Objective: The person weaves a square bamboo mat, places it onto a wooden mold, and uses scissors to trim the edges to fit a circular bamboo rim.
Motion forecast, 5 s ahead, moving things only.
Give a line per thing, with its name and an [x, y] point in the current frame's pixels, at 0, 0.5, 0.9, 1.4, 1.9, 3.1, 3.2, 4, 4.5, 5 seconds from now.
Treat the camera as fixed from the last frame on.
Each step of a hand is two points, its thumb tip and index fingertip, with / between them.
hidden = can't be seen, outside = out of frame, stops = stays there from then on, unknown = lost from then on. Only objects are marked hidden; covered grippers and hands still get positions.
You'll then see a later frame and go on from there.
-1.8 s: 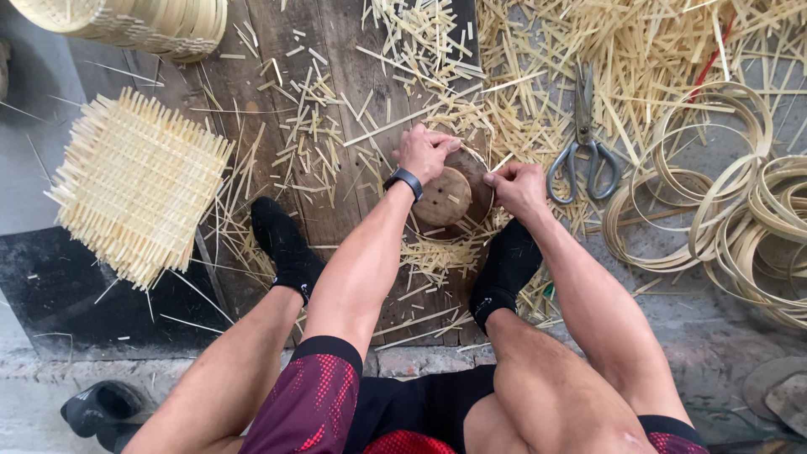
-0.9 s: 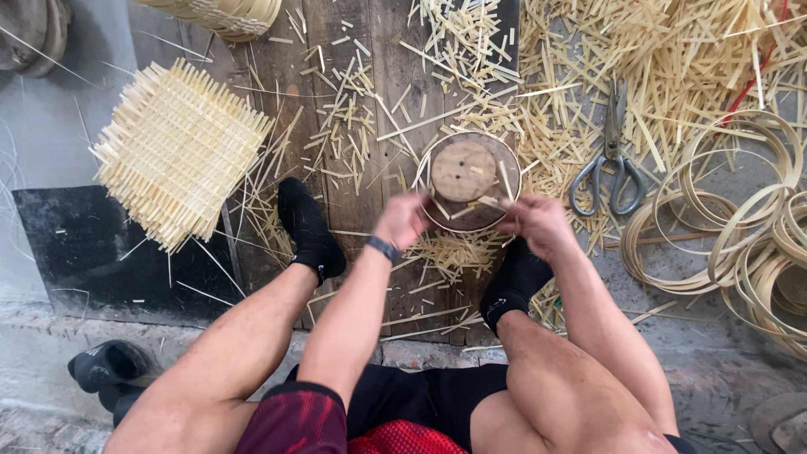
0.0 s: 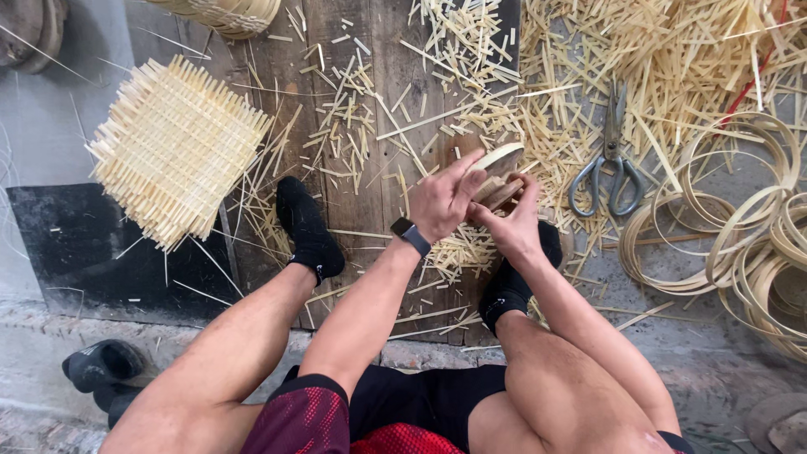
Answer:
round wooden mold: [497, 187] [494, 198] [546, 195] [493, 199] [455, 176] hidden hidden hidden hidden hidden
round woven bamboo tray: [489, 168] [441, 172] [426, 199] hidden hidden hidden hidden hidden hidden hidden
woven bamboo mat: [179, 150] [179, 150] [179, 150] [179, 150] [169, 148] [457, 170] [457, 170] [459, 157] [454, 149] [461, 181]
thin bamboo rim hoop: hidden hidden hidden hidden hidden hidden hidden hidden [748, 174] [786, 215]
left hand: [476, 174]/[475, 144] [405, 137]/[421, 151] [390, 207]/[382, 208] [468, 189]/[471, 199] [230, 158]/[194, 123] [407, 180]/[401, 169] [407, 178]/[402, 168] [442, 210]/[468, 171] [438, 210]/[458, 169] [319, 162]/[299, 149]
right hand: [472, 206]/[520, 174] [505, 220]/[516, 184] [562, 214]/[564, 187] [530, 201]/[503, 187] [491, 200]/[488, 190] [502, 191]/[506, 181] [501, 191]/[506, 180] [503, 175]/[509, 166] [673, 189]/[683, 187] [745, 239]/[736, 243]

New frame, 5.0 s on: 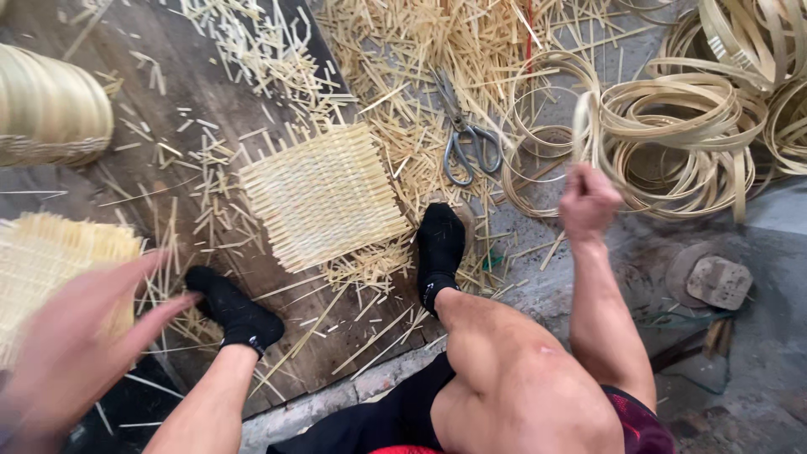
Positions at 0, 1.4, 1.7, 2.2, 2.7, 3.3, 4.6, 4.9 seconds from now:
thin bamboo rim hoop: [586, 136] [264, 366] [368, 302] [366, 301] [362, 321] [319, 225] [337, 210] [341, 208]
left hand: [207, 261]/[186, 258] [153, 286]/[205, 256] [268, 227]/[288, 237] [254, 250]/[275, 242] [248, 230]/[290, 284] [200, 208]/[221, 218] [291, 219]/[282, 213] [302, 222]/[293, 216]
right hand: [573, 166]/[571, 172] [383, 365]/[388, 372] [360, 309]/[345, 263] [310, 237]/[308, 232] [289, 286]/[299, 275] [369, 155]/[355, 171] [376, 190]/[378, 178] [380, 188]/[382, 177]

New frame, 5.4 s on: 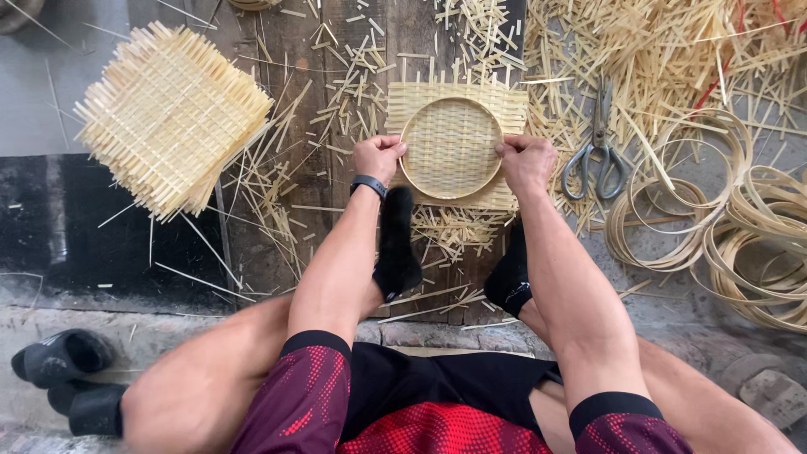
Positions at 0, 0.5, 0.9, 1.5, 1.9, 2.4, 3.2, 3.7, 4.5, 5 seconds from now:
round wooden mold: hidden hidden hidden hidden hidden hidden [497, 174] [455, 168] [465, 163] [466, 166]
large metal scissors: [598, 144] [598, 144] [598, 144] [598, 144] [598, 144] [598, 144] [598, 144] [598, 144] [543, 172] [526, 161]
woven bamboo mat: [455, 145] [455, 145] [451, 148] [460, 134] [458, 137] [456, 145] [469, 138] [460, 167] [472, 161] [472, 164]
thin bamboo rim hoop: [451, 149] [456, 152] [449, 156] [457, 146] [453, 149] [453, 154] [466, 141] [455, 168] [465, 162] [466, 165]
left hand: [405, 145]/[400, 140] [408, 148]/[401, 143] [423, 124]/[419, 116] [448, 105]/[449, 96] [445, 108]/[449, 98] [445, 110]/[449, 111] [461, 135]/[460, 103] [455, 200]/[463, 165] [490, 197]/[476, 139] [475, 198]/[481, 144]
right hand: [500, 144]/[508, 138] [505, 151]/[510, 144] [453, 186]/[467, 141] [422, 186]/[418, 149] [423, 182]/[417, 151] [464, 123]/[461, 106] [640, 129]/[638, 128] [557, 195]/[582, 179] [536, 193]/[560, 176] [530, 184]/[554, 172]

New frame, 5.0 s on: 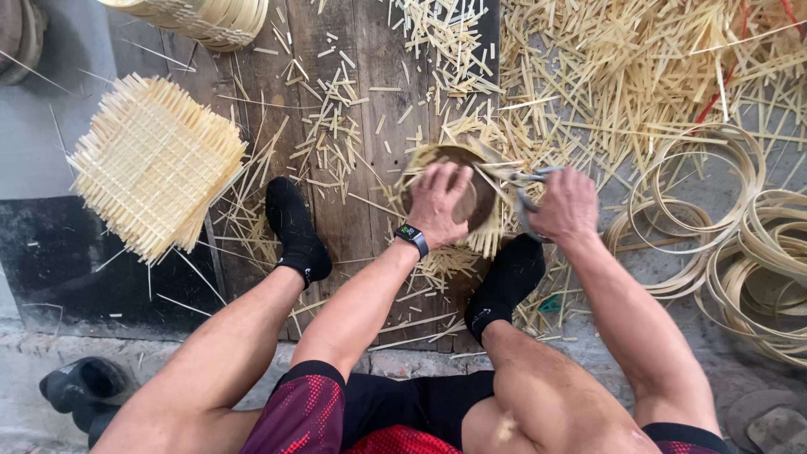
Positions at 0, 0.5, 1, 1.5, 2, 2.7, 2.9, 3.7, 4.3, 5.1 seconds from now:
round wooden mold: [451, 189] [453, 197] [454, 197] [452, 193] [450, 199] [450, 194] [455, 197] [452, 198] [449, 198] [449, 206]
large metal scissors: [520, 180] [515, 181] [514, 180] [517, 178] [505, 173] [522, 184] [516, 181] [510, 180] [506, 179] [552, 167]
woven bamboo mat: [454, 190] [452, 199] [451, 199] [450, 196] [445, 202] [448, 190] [454, 194] [451, 198] [449, 198] [449, 206]
thin bamboo rim hoop: [450, 189] [451, 197] [453, 197] [452, 193] [449, 199] [449, 194] [453, 197] [451, 198] [449, 198] [449, 206]
left hand: [464, 222]/[464, 168] [448, 233]/[476, 182] [472, 215]/[449, 162] [455, 225]/[470, 170] [450, 228]/[481, 197] [475, 219]/[443, 159] [472, 225]/[466, 166] [470, 225]/[470, 172] [472, 227]/[456, 172] [457, 247]/[477, 195]
right hand: [528, 203]/[557, 188] [527, 197]/[556, 176] [522, 200]/[554, 185] [523, 202]/[555, 182] [519, 195]/[548, 171] [543, 197]/[559, 192] [520, 201]/[548, 174] [520, 205]/[549, 176] [515, 201]/[544, 177] [555, 188]/[570, 191]

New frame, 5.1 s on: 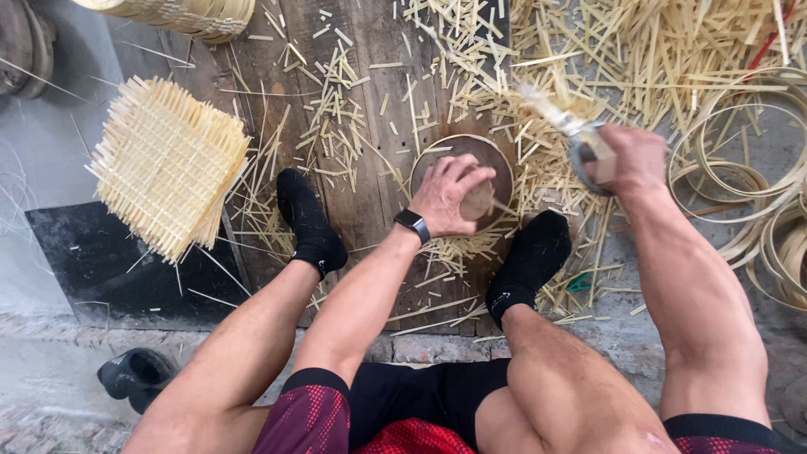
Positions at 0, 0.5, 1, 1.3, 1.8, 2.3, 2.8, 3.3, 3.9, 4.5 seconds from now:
round wooden mold: [464, 184] [470, 187] [470, 187] [470, 187] [466, 191] [472, 173] [463, 182] [465, 172] [513, 193] [450, 170]
large metal scissors: [576, 131] [613, 109] stops
woven bamboo mat: [464, 184] [470, 185] [470, 185] [470, 185] [466, 191] [472, 174] [456, 179] [457, 160] [361, 24] hidden
thin bamboo rim hoop: [464, 184] [470, 185] [470, 185] [470, 185] [466, 191] [472, 174] [458, 178] [459, 161] [361, 24] hidden
left hand: [474, 226]/[492, 171] [477, 120]/[465, 129] [495, 140]/[483, 137] [490, 137]/[479, 138] [424, 182]/[417, 177] [452, 205]/[455, 200] [430, 201]/[427, 186] [435, 177]/[436, 150] [335, 108]/[342, 110] [356, 159]/[347, 139]
right hand: [582, 154]/[600, 156] [507, 173]/[516, 165] [511, 174]/[518, 176] [511, 172]/[517, 176] [509, 200]/[515, 197] [503, 196]/[499, 197] [495, 196]/[534, 156] [464, 197]/[494, 167] [539, 209]/[535, 175] [496, 184]/[492, 174]

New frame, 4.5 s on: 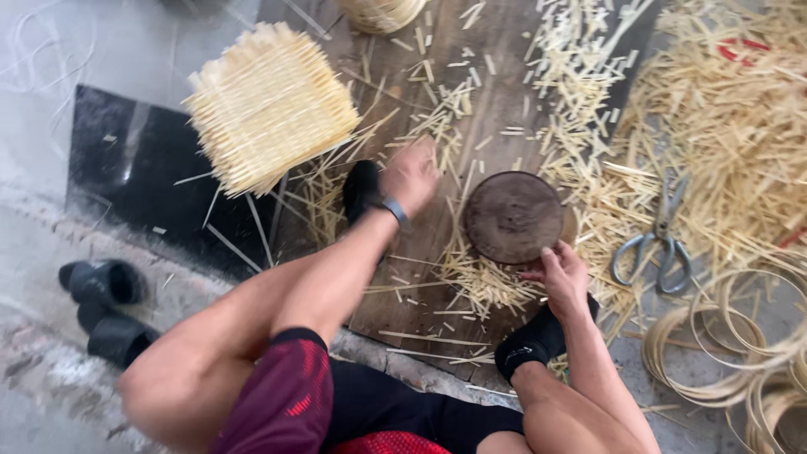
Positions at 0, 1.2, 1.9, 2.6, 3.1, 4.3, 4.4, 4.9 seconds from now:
woven bamboo mat: [270, 108] [519, 211] [519, 212] [521, 210] [529, 217] stops
thin bamboo rim hoop: hidden hidden hidden hidden [727, 341] [540, 344] [544, 338] [538, 249]
left hand: [428, 173]/[429, 153] [526, 266]/[538, 251] [564, 244]/[584, 236] [476, 197]/[472, 184] [475, 172]/[448, 128] [542, 199]/[517, 261] [537, 193]/[522, 255] [505, 175]/[501, 198]
right hand: [543, 247]/[538, 237] [556, 237]/[561, 227] [580, 231]/[575, 233] [557, 239]/[564, 233] [707, 327]/[714, 327] [547, 270]/[532, 266] [542, 256]/[542, 251] [642, 223]/[625, 257]

